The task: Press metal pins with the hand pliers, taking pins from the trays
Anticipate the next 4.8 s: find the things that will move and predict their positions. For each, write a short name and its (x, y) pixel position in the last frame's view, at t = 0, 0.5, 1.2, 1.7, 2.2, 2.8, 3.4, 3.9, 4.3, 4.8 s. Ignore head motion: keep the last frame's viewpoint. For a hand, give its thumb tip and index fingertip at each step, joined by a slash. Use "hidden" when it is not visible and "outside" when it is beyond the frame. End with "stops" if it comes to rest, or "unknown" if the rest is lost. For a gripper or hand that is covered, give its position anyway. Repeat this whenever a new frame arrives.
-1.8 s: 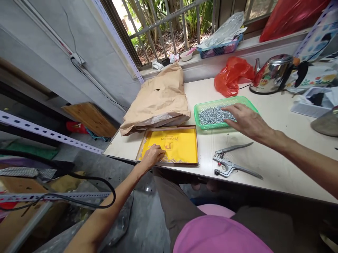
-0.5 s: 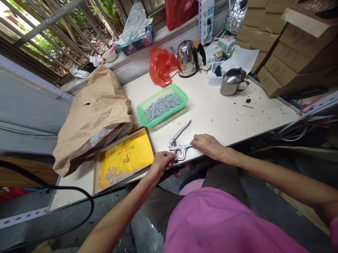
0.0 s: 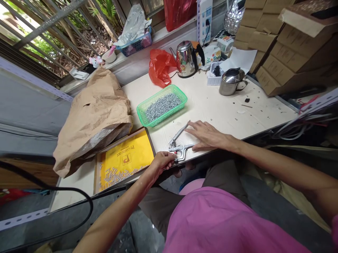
silver hand pliers: (181, 148) (181, 146) (187, 142) (181, 142) (178, 148) (179, 156) (179, 151) (179, 148) stops
small metal pin: hidden hidden hidden hidden hidden hidden hidden (151, 160) (174, 154) (175, 157)
left hand: (180, 156)/(174, 160) (178, 155)/(173, 162) (190, 144)/(189, 140) (192, 147)/(193, 140) (203, 156)/(200, 147) (163, 161)/(166, 157) (128, 176)/(129, 178) (150, 162)/(150, 161) (177, 153)/(173, 159) (179, 156)/(174, 162)
right hand: (193, 149)/(186, 133) (192, 146)/(191, 135) (194, 142)/(193, 139) (192, 139)/(190, 134) (176, 148)/(176, 148) (151, 122)/(150, 122) (177, 139)/(173, 137) (191, 149)/(189, 147) (192, 148)/(191, 148) (192, 148)/(191, 148)

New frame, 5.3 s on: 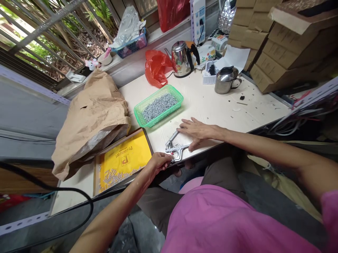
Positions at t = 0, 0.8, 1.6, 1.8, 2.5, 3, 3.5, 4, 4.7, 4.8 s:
silver hand pliers: (177, 147) (184, 142) (180, 141) (179, 145) (179, 150) (178, 150) (178, 150) (179, 148) (178, 146) (179, 145)
small metal pin: (173, 156) hidden hidden hidden (149, 145) hidden hidden hidden hidden hidden
small metal pin: hidden hidden hidden hidden hidden hidden hidden hidden (161, 157) (169, 154)
left hand: (178, 155)/(171, 162) (186, 148)/(184, 133) (190, 145)/(189, 136) (200, 154)/(199, 144) (191, 161)/(190, 152) (111, 178)/(117, 176) (108, 169)/(110, 169) (115, 159)/(117, 159) (161, 155)/(159, 157) (171, 153)/(168, 157)
right hand: (190, 152)/(178, 131) (192, 148)/(189, 136) (191, 137)/(188, 132) (187, 125)/(188, 126) (152, 145)/(152, 146) (167, 125)/(162, 122) (191, 143)/(187, 143) (193, 151)/(189, 148) (192, 146)/(189, 145) (193, 144)/(190, 143)

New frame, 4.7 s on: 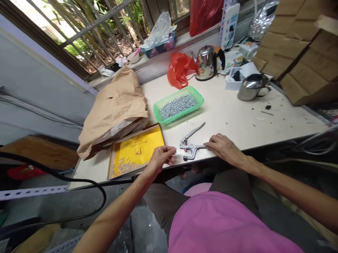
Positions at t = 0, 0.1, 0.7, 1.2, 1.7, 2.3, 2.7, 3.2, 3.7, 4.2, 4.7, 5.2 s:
silver hand pliers: (193, 145) (194, 145) (193, 144) (193, 144) (193, 143) (200, 138) (199, 138) (191, 144) (191, 150) stops
small metal pin: (176, 152) (184, 151) (188, 152) (188, 152) (188, 152) hidden hidden hidden hidden hidden hidden hidden
left hand: (176, 150)/(174, 152) (186, 150)/(182, 153) (192, 152)/(186, 157) (192, 152)/(186, 157) (189, 151)/(186, 157) (203, 143)/(200, 137) (202, 141)/(202, 138) (217, 155)/(216, 147) (217, 184)/(216, 172) (125, 144)/(127, 145) (132, 144)/(132, 145) (140, 147)/(140, 147)
right hand: (208, 147)/(204, 146) (209, 145)/(205, 144) (209, 144)/(206, 143) (208, 149)/(197, 127) (206, 145)/(204, 133) (208, 142)/(208, 136) (206, 139)/(206, 135) (200, 128)/(201, 128) (179, 155)/(181, 156) (176, 113)/(175, 108) (181, 127)/(180, 125) (191, 136)/(190, 136)

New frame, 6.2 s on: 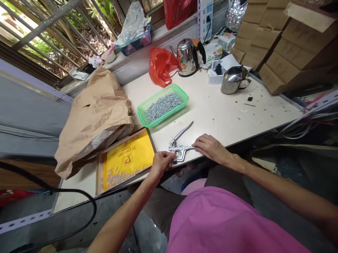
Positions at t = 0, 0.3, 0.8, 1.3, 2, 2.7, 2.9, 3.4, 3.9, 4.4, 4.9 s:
silver hand pliers: (182, 147) (182, 146) (182, 147) (182, 147) (182, 146) (188, 143) (187, 143) (179, 148) (176, 156) (176, 156) (177, 149)
left hand: (177, 153)/(175, 159) (179, 152)/(174, 160) (181, 156)/(175, 163) (181, 157)/(174, 164) (180, 154)/(178, 150) (191, 148)/(189, 141) (191, 145)/(188, 143) (204, 157)/(202, 146) (203, 188)/(203, 179) (114, 174)/(118, 176) (144, 161)/(146, 162)
right hand: (196, 148)/(193, 148) (196, 146)/(195, 147) (196, 146)/(197, 148) (196, 149)/(185, 129) (194, 146)/(194, 138) (195, 145)/(194, 140) (193, 142)/(195, 143) (190, 129)/(190, 128) (175, 165)/(176, 165) (157, 121)/(153, 119) (187, 153)/(183, 150)

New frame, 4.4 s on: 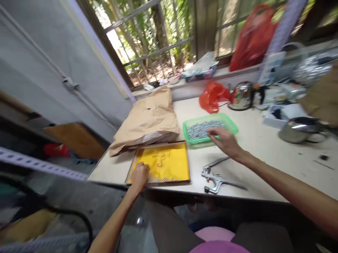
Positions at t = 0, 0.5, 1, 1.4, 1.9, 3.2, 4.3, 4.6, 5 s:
silver hand pliers: (218, 179) (220, 170) (222, 171) (222, 173) (220, 172) (223, 167) (221, 175) (218, 175) (218, 175)
small metal pin: hidden (184, 166) (213, 177) (213, 179) (211, 179) hidden (194, 150) hidden hidden
left hand: (149, 166)/(150, 169) (184, 166)/(182, 168) (216, 177)/(210, 182) (215, 180)/(208, 184) (213, 179)/(208, 185) (233, 174)/(232, 166) (262, 202)/(254, 187) (183, 168)/(184, 164) (143, 168)/(145, 171)
right hand: (210, 136)/(206, 133) (229, 180)/(224, 175) (233, 178)/(230, 176) (232, 182)/(228, 166) (232, 180)/(229, 162) (237, 175)/(235, 163) (198, 151)/(196, 151) (208, 133)/(207, 128) (226, 164)/(220, 159)

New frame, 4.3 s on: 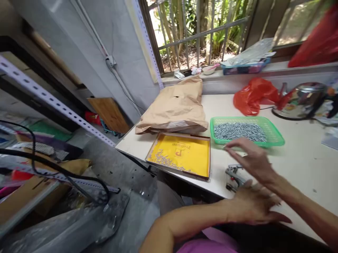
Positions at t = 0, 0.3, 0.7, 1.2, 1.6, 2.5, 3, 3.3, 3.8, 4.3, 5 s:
silver hand pliers: (244, 183) (242, 182) (242, 182) (247, 174) (247, 175) (248, 176) (246, 176) (247, 176) (247, 176) (255, 176) (258, 176)
small metal pin: hidden hidden hidden (211, 166) (237, 176) (238, 180) (237, 182) (236, 181) (238, 182) hidden hidden
left hand: (296, 228)/(287, 209) (203, 162)/(204, 159) (160, 151)/(161, 154) (211, 164)/(207, 164) (240, 176)/(233, 178) (244, 183)/(232, 184) (243, 183)/(232, 185) (240, 183)/(232, 185) (242, 184)/(233, 186) (256, 184)/(261, 172) (263, 183)/(259, 181)
right hand: (228, 150)/(226, 149) (243, 134)/(241, 128) (257, 173)/(250, 166) (256, 186)/(249, 178) (262, 184)/(259, 183) (260, 186)/(259, 178) (261, 188)/(255, 159) (262, 188)/(259, 165) (260, 186)/(262, 171) (262, 187)/(261, 171) (270, 183)/(270, 182)

